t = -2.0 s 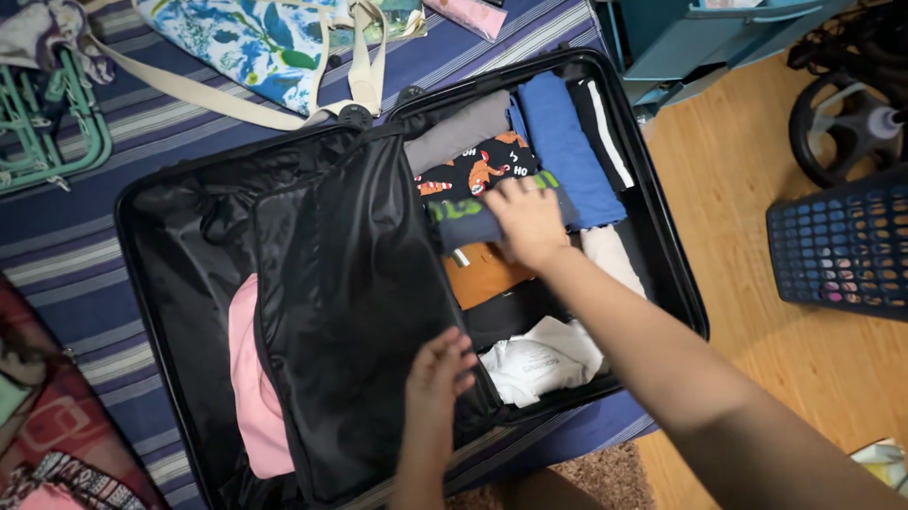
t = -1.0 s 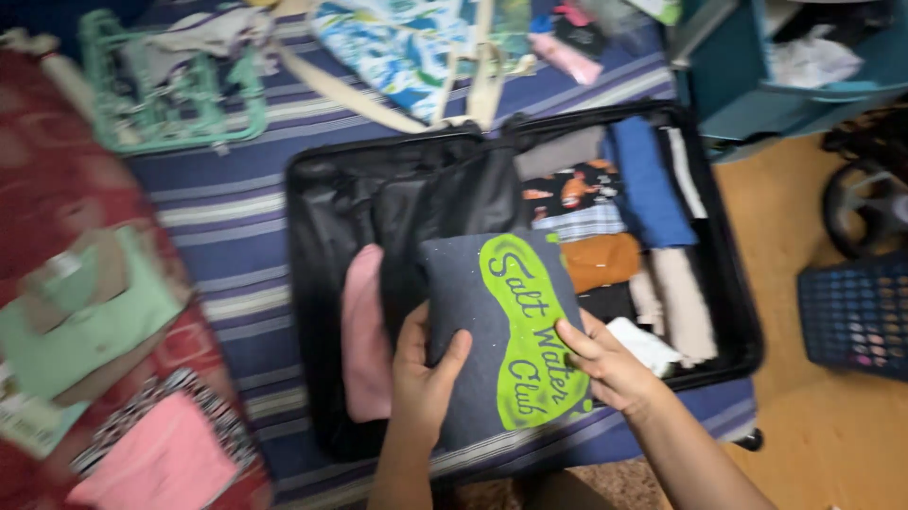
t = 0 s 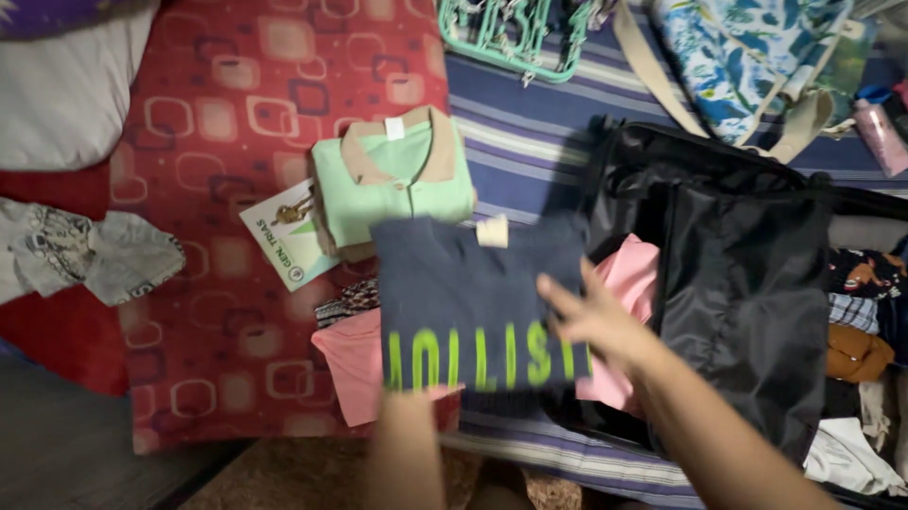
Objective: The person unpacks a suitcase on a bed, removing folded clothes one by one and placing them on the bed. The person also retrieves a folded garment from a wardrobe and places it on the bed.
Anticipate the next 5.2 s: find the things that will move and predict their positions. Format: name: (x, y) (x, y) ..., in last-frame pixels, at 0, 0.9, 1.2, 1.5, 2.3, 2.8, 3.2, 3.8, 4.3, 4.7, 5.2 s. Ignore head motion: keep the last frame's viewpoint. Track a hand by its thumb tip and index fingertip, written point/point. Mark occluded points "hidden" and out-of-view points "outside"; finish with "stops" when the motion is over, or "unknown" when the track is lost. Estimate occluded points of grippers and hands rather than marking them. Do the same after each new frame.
navy T-shirt with green lettering: (482, 309) (380, 184) (371, 179) (371, 179) (371, 179) (371, 179) (371, 179) (371, 179) (371, 179) hidden hidden
orange polo shirt: (856, 351) (856, 351) (856, 351) (856, 351) (819, 338) (875, 365) (861, 419) (713, 380) (506, 290) (387, 125) (371, 165)
left hand: (363, 270)/(430, 254) (346, 193)/(303, 166) (508, 212)/(501, 202) (744, 299)/(741, 289) (760, 365)/(754, 351) (814, 391)/(802, 385) (876, 364)/(883, 393) (644, 320)/(681, 333) (478, 298)/(451, 268) (348, 137)/(286, 95) (402, 155)/(364, 109)
right hand: (551, 309)/(559, 256) (485, 223)/(505, 161) (636, 241)/(629, 218) (802, 329)/(793, 313) (817, 327)/(793, 316) outside/(887, 374) (893, 477)/(867, 433) (785, 382)/(770, 345) (584, 298)/(576, 251) (461, 156)/(471, 119) (424, 213)/(434, 188)

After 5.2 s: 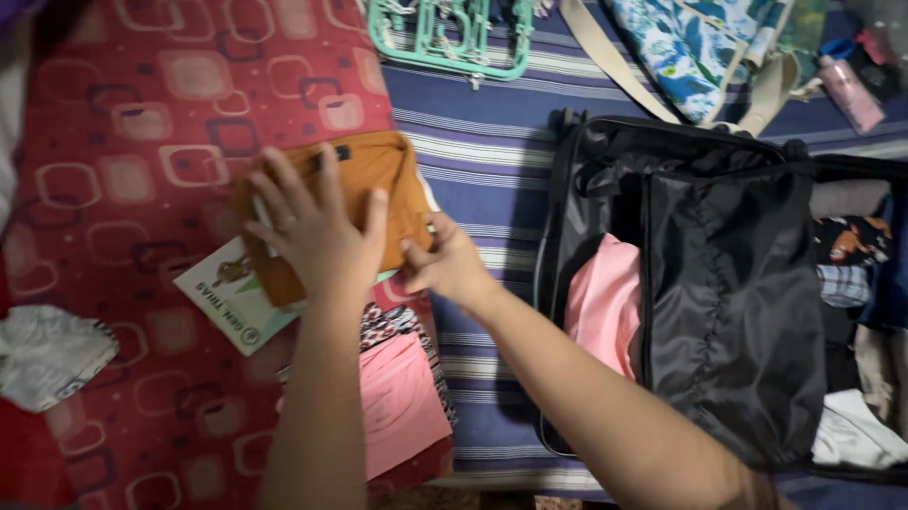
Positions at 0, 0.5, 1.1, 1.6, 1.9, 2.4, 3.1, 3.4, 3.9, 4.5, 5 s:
orange polo shirt: (338, 213) (339, 212) (370, 215) stops
white polo shirt with yellow and olive stripes: (857, 432) (857, 432) (857, 432) (816, 426) (822, 425) outside (885, 422) (799, 380) (651, 379) (504, 392) (328, 195)
left hand: (370, 203)/(321, 158) (402, 214)/(356, 172) (794, 385)/(785, 377) (858, 447)/(853, 436) (837, 434)/(826, 421) outside/(896, 394) (877, 444)/(831, 397) (786, 420)/(768, 381) (553, 450)/(596, 406) (445, 434)/(452, 380) (278, 208)/(209, 172)
right hand: (403, 259)/(410, 229) (556, 290)/(551, 257) (831, 388)/(812, 371) (813, 445)/(798, 397) (832, 429)/(815, 407) outside outside (859, 458)/(874, 415) (697, 409)/(697, 360) (573, 341)/(566, 316) (406, 190)/(413, 140)

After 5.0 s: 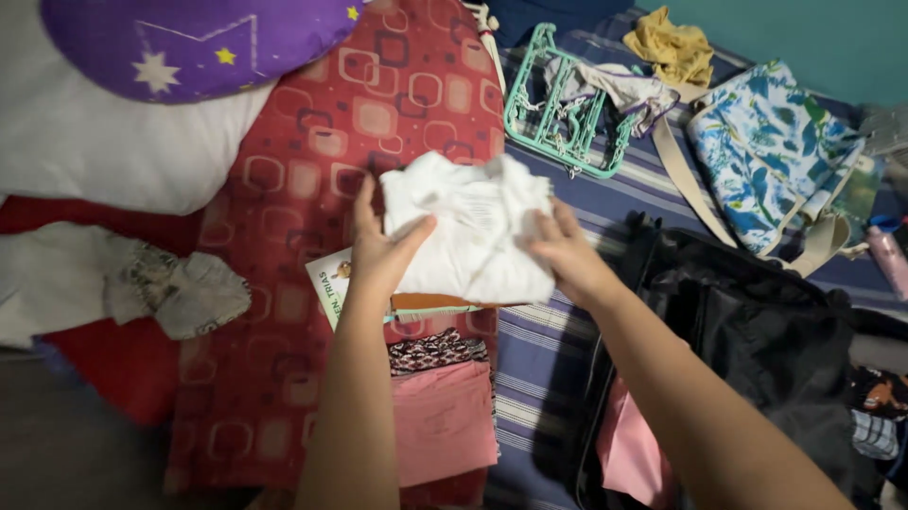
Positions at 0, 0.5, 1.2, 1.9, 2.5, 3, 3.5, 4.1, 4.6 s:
white polo shirt with yellow and olive stripes: (468, 231) (436, 236) (473, 273) stops
black T-shirt: outside outside outside outside outside outside outside outside (623, 461)
left hand: (433, 231)/(378, 186) (468, 235)/(436, 195) (572, 299)/(544, 267) outside/(827, 507) (835, 497)/(834, 485) outside outside (622, 482)/(711, 492) (587, 460)/(577, 414)
right hand: (537, 245)/(546, 205) (485, 270)/(512, 225) (693, 389)/(688, 358) outside (882, 488)/(895, 498) outside outside (805, 506)/(829, 455) (712, 436)/(675, 397)

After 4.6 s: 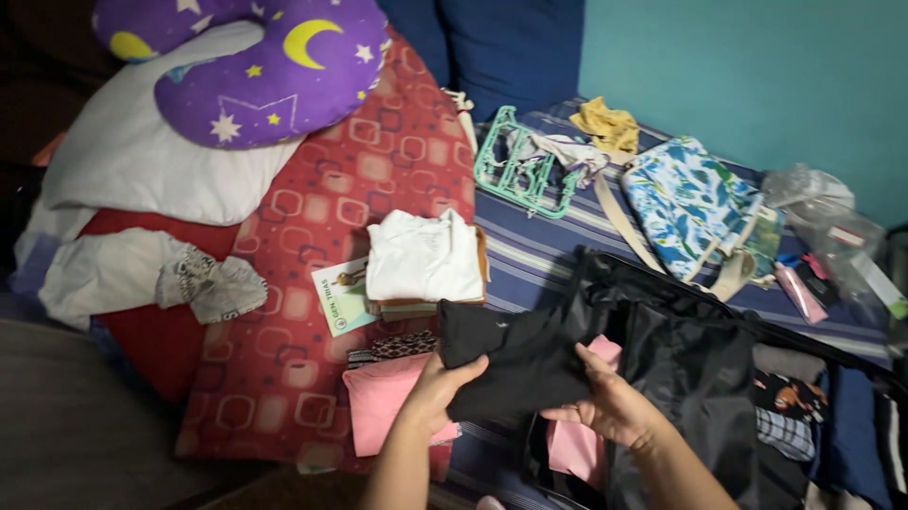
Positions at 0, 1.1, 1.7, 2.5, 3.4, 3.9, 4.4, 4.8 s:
black T-shirt: (511, 361) (406, 247) (383, 229) stops
cream shorts: outside outside outside outside outside outside (771, 472) (641, 464)
left hand: (486, 361)/(484, 339) (384, 262)/(348, 225) (542, 313)/(543, 307) (734, 465)/(728, 451) (785, 500)/(772, 488) outside (777, 442)/(775, 441) (646, 399)/(687, 388)
right hand: (591, 363)/(572, 346) (457, 304)/(470, 254) (582, 332)/(586, 305) (786, 503)/(785, 491) outside outside outside/(774, 472) (673, 484)/(670, 409)

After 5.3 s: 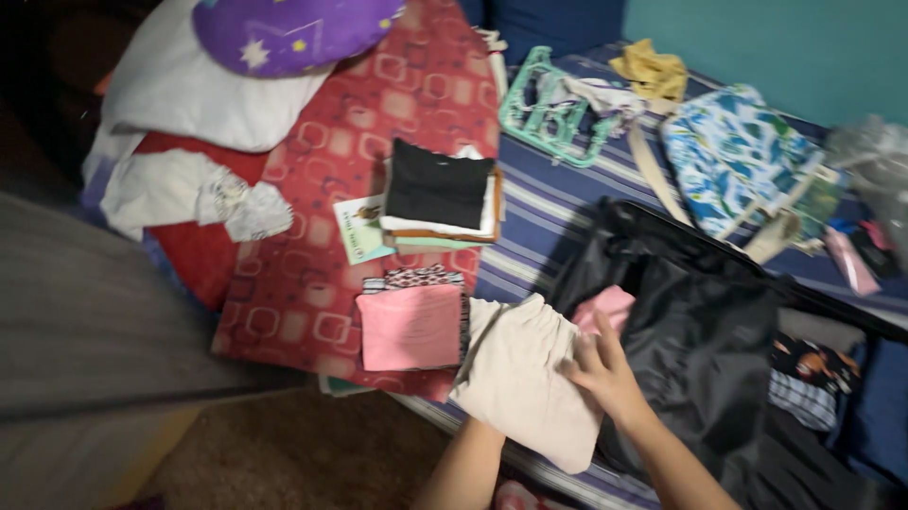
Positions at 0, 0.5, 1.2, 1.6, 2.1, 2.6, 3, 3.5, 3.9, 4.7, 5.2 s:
cream shorts: (528, 380) (453, 372) (380, 299) (386, 296) (411, 291) stops
blue folded garment: (880, 411) (880, 411) (880, 411) (880, 411) (880, 411) (880, 411) (880, 411) (880, 411) (880, 411) (862, 345) (866, 348)
left hand: (513, 324)/(542, 300) (406, 347)/(424, 338) (374, 312)/(335, 274) (406, 315)/(393, 276) (529, 284)/(528, 244) (646, 315)/(651, 277) (735, 374)/(741, 338) (792, 406)/(794, 375) (748, 376)/(757, 343) (741, 368)/(750, 344) (738, 368)/(748, 346)
right hand: (573, 359)/(597, 310) (491, 372)/(498, 338) (424, 328)/(441, 273) (450, 335)/(463, 295) (555, 308)/(553, 291) (728, 483)/(737, 405) outside/(850, 481) outside outside (842, 387)/(893, 362) (867, 384)/(905, 365)

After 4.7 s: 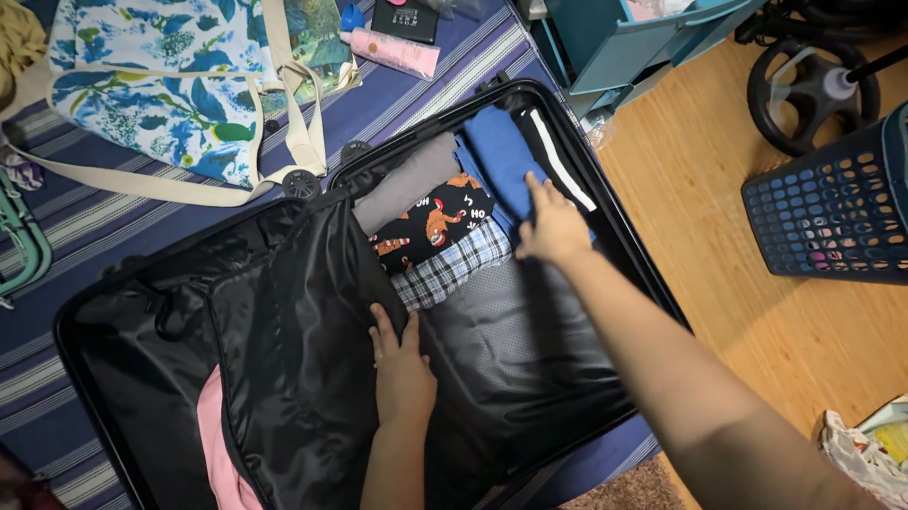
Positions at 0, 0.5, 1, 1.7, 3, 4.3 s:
blue folded garment: (506, 170) (508, 174) (548, 188) (373, 421) outside outside
left hand: (423, 357)/(412, 313) (422, 358)/(414, 315) (431, 333)/(414, 305) (309, 450)/(350, 395) outside outside
right hand: (523, 240)/(533, 171) (531, 225)/(539, 168) (585, 220)/(572, 188) outside/(256, 445) outside outside

